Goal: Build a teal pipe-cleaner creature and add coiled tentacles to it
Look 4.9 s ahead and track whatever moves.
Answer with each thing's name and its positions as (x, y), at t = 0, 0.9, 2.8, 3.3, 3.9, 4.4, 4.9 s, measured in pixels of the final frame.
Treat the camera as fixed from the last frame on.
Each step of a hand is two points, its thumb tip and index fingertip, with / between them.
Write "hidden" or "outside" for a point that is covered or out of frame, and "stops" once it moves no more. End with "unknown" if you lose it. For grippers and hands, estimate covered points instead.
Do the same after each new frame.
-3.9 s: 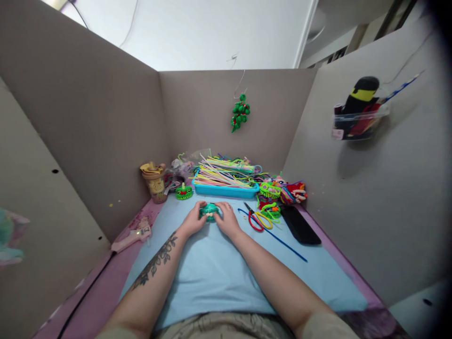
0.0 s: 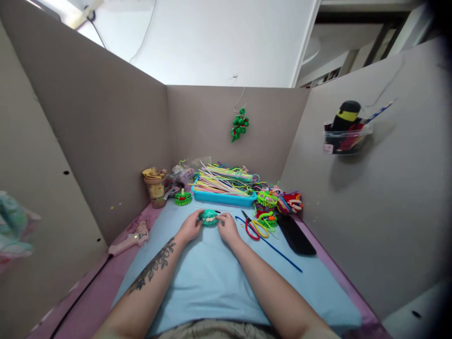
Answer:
left hand: (200, 223)/(205, 212) (201, 222)/(205, 211) (223, 227)/(222, 240) unknown
right hand: (220, 224)/(214, 218) (222, 222)/(215, 218) (228, 217)/(225, 214) (229, 221)/(224, 217) (223, 223)/(219, 224) (220, 238)/(220, 235) (222, 232)/(220, 233)

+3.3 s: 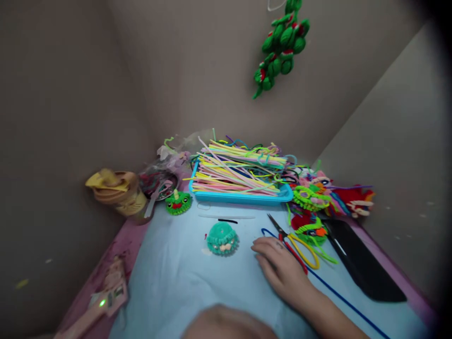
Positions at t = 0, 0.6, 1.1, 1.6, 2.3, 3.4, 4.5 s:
pale mint pipe cleaner: hidden hidden hidden hidden hidden (227, 233) (238, 173)
right hand: (260, 258)/(250, 251) (250, 264)/(243, 261) (245, 280)/(244, 274) (250, 280)/(247, 282) (257, 188)/(250, 185) (252, 233)/(247, 232) (267, 186)/(264, 188)

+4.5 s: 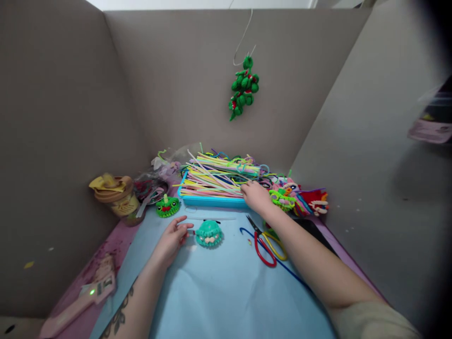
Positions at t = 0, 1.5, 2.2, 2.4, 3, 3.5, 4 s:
left hand: (191, 224)/(188, 217) (191, 230)/(194, 226) stops
right hand: (243, 191)/(242, 193) (258, 183)/(251, 179) (257, 182)/(253, 180) (255, 173)/(258, 158) (254, 181)/(255, 181) (253, 187)/(251, 186) (259, 199)/(258, 201)

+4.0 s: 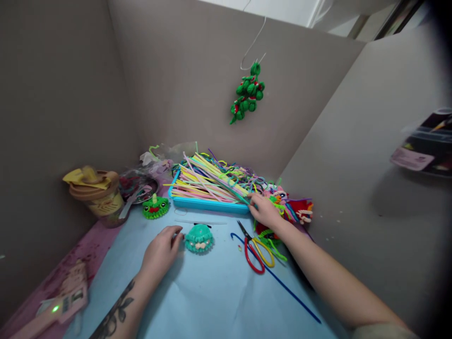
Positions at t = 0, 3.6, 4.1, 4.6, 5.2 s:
long teal pipe cleaner: (232, 189) (246, 225) (243, 224) (248, 227) (181, 178)
right hand: (252, 205)/(251, 207) (272, 254)/(278, 260) (269, 255)/(275, 260) (271, 254)/(278, 261) (234, 229)/(233, 226)

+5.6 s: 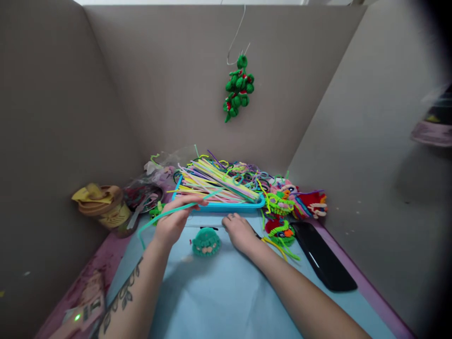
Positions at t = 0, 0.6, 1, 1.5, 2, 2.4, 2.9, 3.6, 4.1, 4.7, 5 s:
long teal pipe cleaner: (178, 209) (179, 247) (178, 251) (176, 256) (175, 261) (161, 275) hidden hidden (166, 267) (172, 267) (234, 221)
translucent glue stick: (207, 226) (237, 189) (242, 175) (201, 214) (193, 222) (196, 213) (200, 213) (211, 209) (201, 219) (199, 226) (198, 221)
left hand: (191, 207)/(197, 199) (208, 208)/(206, 206) (203, 215)/(216, 204) (223, 217)/(228, 226) (225, 222)/(228, 221) (229, 221)/(230, 222) (235, 224)/(233, 222) (227, 217)/(228, 224) (224, 228)/(232, 227) (226, 226)/(233, 223) (233, 224)/(234, 224)
right hand: (228, 226)/(224, 227) (254, 202)/(247, 197) (242, 209)/(237, 204) (236, 218)/(231, 214) (231, 222)/(228, 216) (235, 218)/(230, 219) (241, 226)/(229, 218) (236, 228)/(227, 222) (230, 226)/(228, 223) (239, 223)/(231, 220) (240, 223)/(233, 218)

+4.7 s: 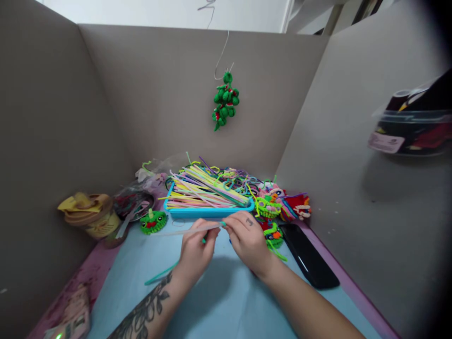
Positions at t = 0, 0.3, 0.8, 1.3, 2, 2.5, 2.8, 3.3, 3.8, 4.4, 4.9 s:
long teal pipe cleaner: (162, 274) (223, 225) (192, 299) (220, 229) (210, 290) (168, 245) (168, 240) (157, 261) (224, 224) (185, 283) (221, 234)
translucent glue stick: (189, 232) (189, 227) (187, 221) (184, 232) (192, 220) (193, 218) (185, 228) (212, 214) (208, 216) (198, 215) (186, 220)
left hand: (216, 231)/(223, 227) (222, 228)/(224, 229) (218, 226)/(221, 228) (217, 232)/(219, 230) (223, 226)/(222, 231) (217, 230)/(220, 235) (216, 241)/(221, 247) (220, 235)/(221, 238) (223, 230)/(222, 233) (215, 220)/(210, 230) (216, 234)/(221, 240)
right hand: (228, 227)/(221, 224) (229, 227)/(223, 222) (225, 229)/(220, 228) (226, 231)/(219, 229) (227, 233)/(221, 231) (220, 232)/(218, 238) (220, 253)/(220, 248) (228, 230)/(231, 231) (230, 228)/(227, 233) (219, 234)/(216, 229) (227, 238)/(222, 241)

